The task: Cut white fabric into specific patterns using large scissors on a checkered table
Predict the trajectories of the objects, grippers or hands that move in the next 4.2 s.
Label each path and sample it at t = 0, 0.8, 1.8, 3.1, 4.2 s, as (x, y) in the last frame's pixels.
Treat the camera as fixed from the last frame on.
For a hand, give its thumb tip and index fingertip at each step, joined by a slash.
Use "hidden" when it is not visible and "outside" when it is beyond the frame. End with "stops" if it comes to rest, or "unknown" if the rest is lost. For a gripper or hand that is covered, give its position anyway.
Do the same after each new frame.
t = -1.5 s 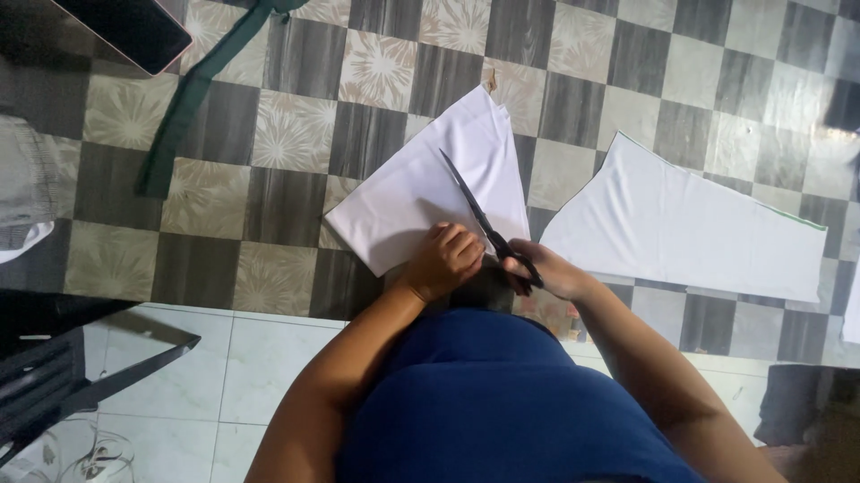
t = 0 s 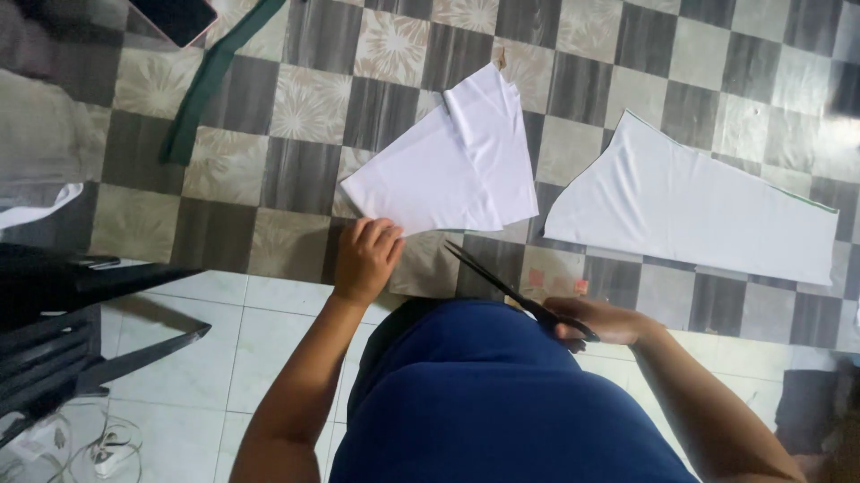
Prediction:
large black scissors: (527, 302) (461, 281) (429, 239) (809, 291) outside
white fabric scraps: (443, 164) (435, 176) (433, 175) (665, 117) hidden
white sleeve-shaped fabric piece: (679, 204) (679, 204) (679, 204) (679, 204) (663, 215)
left hand: (403, 240)/(402, 232) (398, 241)/(394, 242) (399, 248)/(396, 247) (666, 116)/(677, 99) (648, 158)/(649, 126)
right hand: (548, 328)/(547, 337) (469, 314)/(478, 315) (427, 256)/(443, 266) (775, 314)/(765, 315) (847, 312)/outside

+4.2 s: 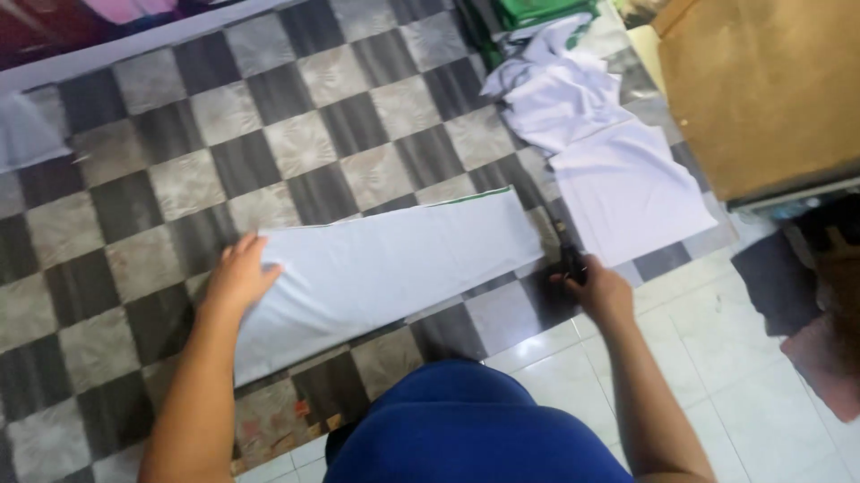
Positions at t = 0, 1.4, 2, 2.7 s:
large black scissors: (567, 251) (539, 238) stops
white sleeve-shaped fabric piece: (376, 275) (306, 296) (270, 304) (230, 315)
left hand: (283, 263)/(272, 234) (187, 340)/(197, 326) (209, 361)/(177, 325) (192, 356)/(188, 331)
right hand: (560, 280)/(583, 270) (393, 268)/(402, 257) (313, 323)/(321, 310) (210, 355)/(210, 329)

